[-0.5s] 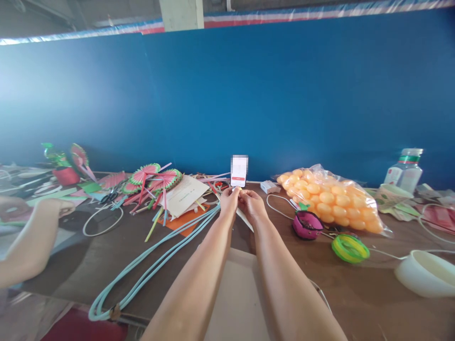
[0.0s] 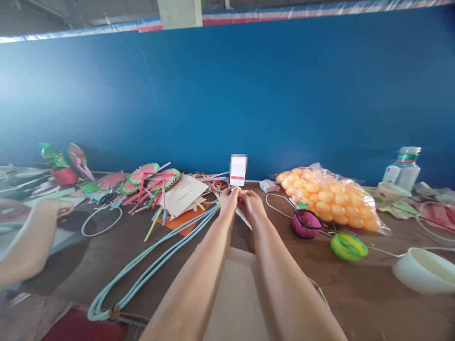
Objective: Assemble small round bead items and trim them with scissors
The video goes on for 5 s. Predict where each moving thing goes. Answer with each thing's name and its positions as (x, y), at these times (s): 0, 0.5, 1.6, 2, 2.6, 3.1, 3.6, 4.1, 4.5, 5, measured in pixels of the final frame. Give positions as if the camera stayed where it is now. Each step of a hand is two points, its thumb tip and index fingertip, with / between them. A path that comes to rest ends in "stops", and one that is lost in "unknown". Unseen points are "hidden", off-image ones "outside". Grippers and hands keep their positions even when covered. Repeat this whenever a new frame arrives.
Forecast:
wooden-handled hammer: (246, 221) (246, 221) (244, 218) (254, 210) (242, 199) (242, 200) (248, 202) (249, 203) stops
small yellow round bead item: (238, 189) (238, 190) (228, 189) stops
left hand: (238, 186)/(239, 189) (239, 186)/(239, 188) (223, 184)/(225, 186) (220, 182)/(222, 185) stops
right hand: (236, 189)/(243, 193) (236, 189)/(244, 193) (240, 214)/(242, 209) (246, 199)/(248, 195) (240, 191)/(236, 191) (240, 192)/(236, 193) (241, 194)/(242, 189) stops

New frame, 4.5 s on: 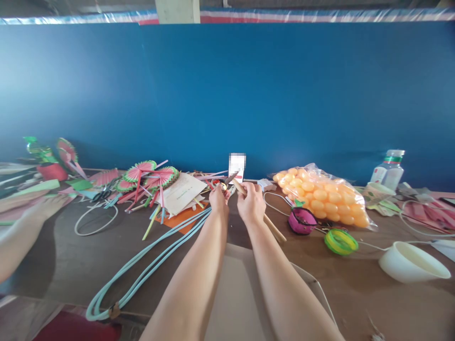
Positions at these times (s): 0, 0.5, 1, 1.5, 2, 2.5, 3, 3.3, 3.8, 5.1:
wooden-handled hammer: (250, 200) (252, 203) (252, 201) (252, 201) (251, 203) (251, 201) (251, 202) (251, 202) (251, 202) (250, 214)
small yellow round bead item: (224, 187) (224, 188) (225, 187) (223, 187) (223, 188) (224, 186) (225, 188) (224, 188) (225, 188) (234, 188)
left hand: (220, 183)/(221, 186) (219, 183)/(221, 185) (219, 184)/(221, 186) (219, 184)/(221, 186) (218, 184)/(221, 186) (219, 183)/(221, 185) (219, 183)/(221, 185) (219, 183)/(221, 186) (219, 184)/(221, 185) (231, 180)/(231, 182)

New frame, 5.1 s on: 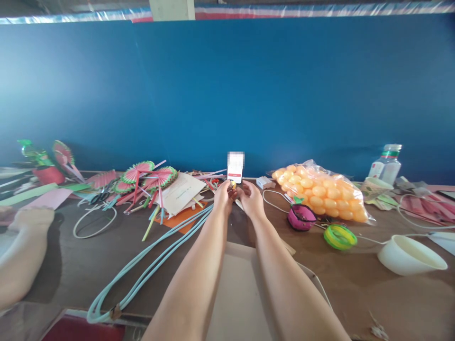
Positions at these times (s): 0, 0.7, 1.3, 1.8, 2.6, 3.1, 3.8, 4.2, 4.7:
small yellow round bead item: (233, 187) (243, 182) (246, 182) (245, 182) (237, 183) stops
left hand: (230, 179)/(230, 181) (234, 175)/(237, 176) (246, 180)/(245, 178) (246, 179)/(246, 180) (237, 178)/(235, 180) stops
right hand: (238, 188)/(242, 182) (241, 183)/(243, 179) (250, 177)/(244, 184) (248, 178)/(244, 184) (255, 160)/(251, 162) unknown

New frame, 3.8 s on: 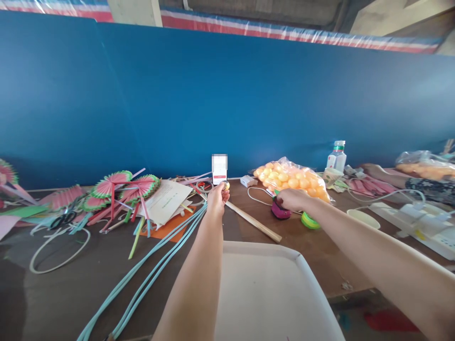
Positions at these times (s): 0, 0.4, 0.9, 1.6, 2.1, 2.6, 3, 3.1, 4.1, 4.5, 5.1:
right hand: (287, 207)/(282, 208) (286, 206)/(280, 207) (287, 207)/(281, 208) (260, 178)/(263, 177) (236, 191)/(239, 185) (237, 192)/(237, 187) (238, 189)/(237, 185) (238, 189)/(237, 185) (234, 185)/(237, 184) stops

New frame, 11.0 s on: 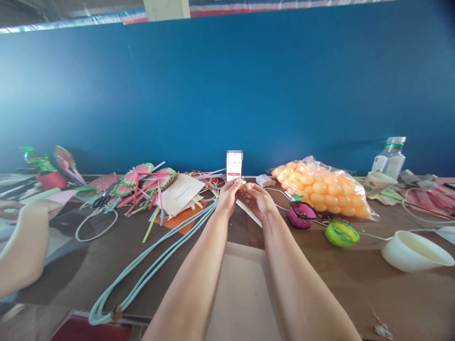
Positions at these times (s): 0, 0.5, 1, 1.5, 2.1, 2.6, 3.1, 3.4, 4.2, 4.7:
wooden-handled hammer: (252, 214) (252, 214) (252, 214) (252, 214) (252, 214) (261, 208) (257, 195) stops
small yellow round bead item: (242, 183) (242, 183) (242, 183) (243, 184) (231, 182) (224, 187) stops
left hand: (242, 178)/(244, 182) (242, 178)/(244, 183) (242, 178)/(244, 183) (242, 179)/(244, 183) (228, 172)/(231, 178) (219, 179)/(221, 183) stops
right hand: (246, 187)/(249, 189) (246, 186)/(249, 189) (244, 185)/(248, 188) (244, 186)/(249, 190) (239, 208)/(244, 204) (247, 199)/(249, 194) (248, 189)/(248, 184) stops

